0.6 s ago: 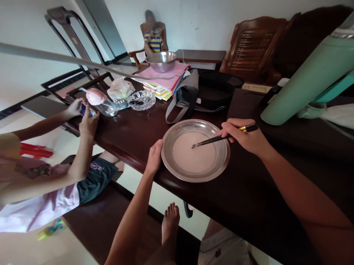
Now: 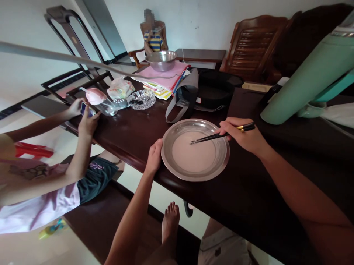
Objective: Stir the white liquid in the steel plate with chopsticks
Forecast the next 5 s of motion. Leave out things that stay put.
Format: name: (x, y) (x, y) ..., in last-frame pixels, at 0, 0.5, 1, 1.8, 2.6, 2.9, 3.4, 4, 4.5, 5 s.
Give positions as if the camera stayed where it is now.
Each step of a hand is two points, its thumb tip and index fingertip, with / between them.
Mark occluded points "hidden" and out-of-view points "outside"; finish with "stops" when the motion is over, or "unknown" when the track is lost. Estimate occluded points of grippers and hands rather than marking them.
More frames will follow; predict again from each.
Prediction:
black chopsticks with gold bands: (222, 135) (215, 144) (222, 136) (217, 142) (221, 134) (216, 136) (223, 140) (226, 135) (214, 143) (224, 136)
right hand: (217, 125)/(220, 139) (213, 133)/(216, 144) (217, 127)/(219, 139) (215, 132)/(218, 143) (217, 126)/(219, 138) (215, 128)/(216, 139) (217, 126)/(219, 141) (220, 123)/(221, 137) (213, 133)/(216, 144) (218, 124)/(220, 139)

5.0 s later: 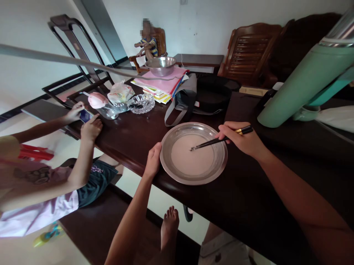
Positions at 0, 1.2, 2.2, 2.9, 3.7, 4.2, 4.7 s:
black chopsticks with gold bands: (221, 139) (217, 139) (220, 147) (213, 146) (222, 139) (215, 142) (224, 142)
right hand: (215, 128)/(218, 142) (214, 130)/(217, 143) (214, 131)/(216, 145) (212, 135)/(214, 146) (216, 129)/(217, 142) (214, 133)/(216, 144) (217, 128)/(218, 143)

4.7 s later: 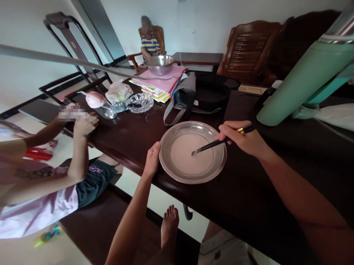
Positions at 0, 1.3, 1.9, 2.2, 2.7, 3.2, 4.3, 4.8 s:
black chopsticks with gold bands: (223, 141) (220, 141) (220, 139) (221, 137) (210, 145) (221, 136) (215, 146) (216, 136)
right hand: (215, 127)/(217, 142) (214, 128)/(215, 142) (214, 127)/(216, 142) (215, 126)/(216, 140) (210, 134)/(212, 145) (216, 125)/(217, 138) (211, 133)/(213, 145) (214, 126)/(214, 139)

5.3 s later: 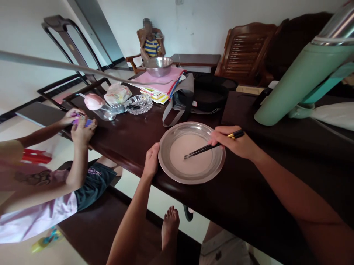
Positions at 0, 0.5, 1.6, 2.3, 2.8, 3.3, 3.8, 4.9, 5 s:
black chopsticks with gold bands: (214, 145) (213, 139) (217, 138) (215, 139) (212, 147) (214, 139) (217, 144) (216, 146) (214, 138)

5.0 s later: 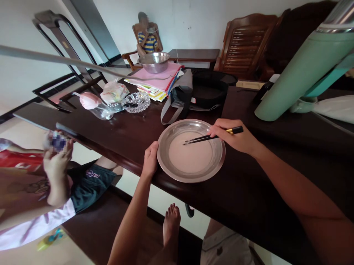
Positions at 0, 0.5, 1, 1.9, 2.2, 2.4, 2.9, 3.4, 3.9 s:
black chopsticks with gold bands: (213, 136) (215, 143) (214, 141) (210, 143) (214, 142) (215, 140) (211, 143) (212, 139) (217, 141)
left hand: (157, 142)/(161, 150) (153, 158)/(152, 153) unknown

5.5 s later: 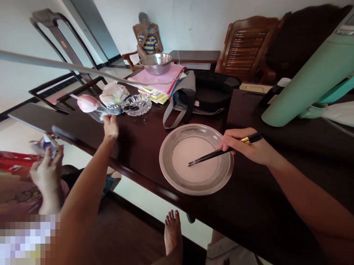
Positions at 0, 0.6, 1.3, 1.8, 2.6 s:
black chopsticks with gold bands: (225, 150) (228, 143) (229, 140) (226, 146) (233, 144)
small white tissue: hidden hidden (122, 113) (124, 119) (128, 131)
right hand: (221, 139)/(224, 153) (221, 133)/(225, 146) (225, 129)/(229, 143) (223, 134)/(227, 147) (225, 134)/(229, 146)

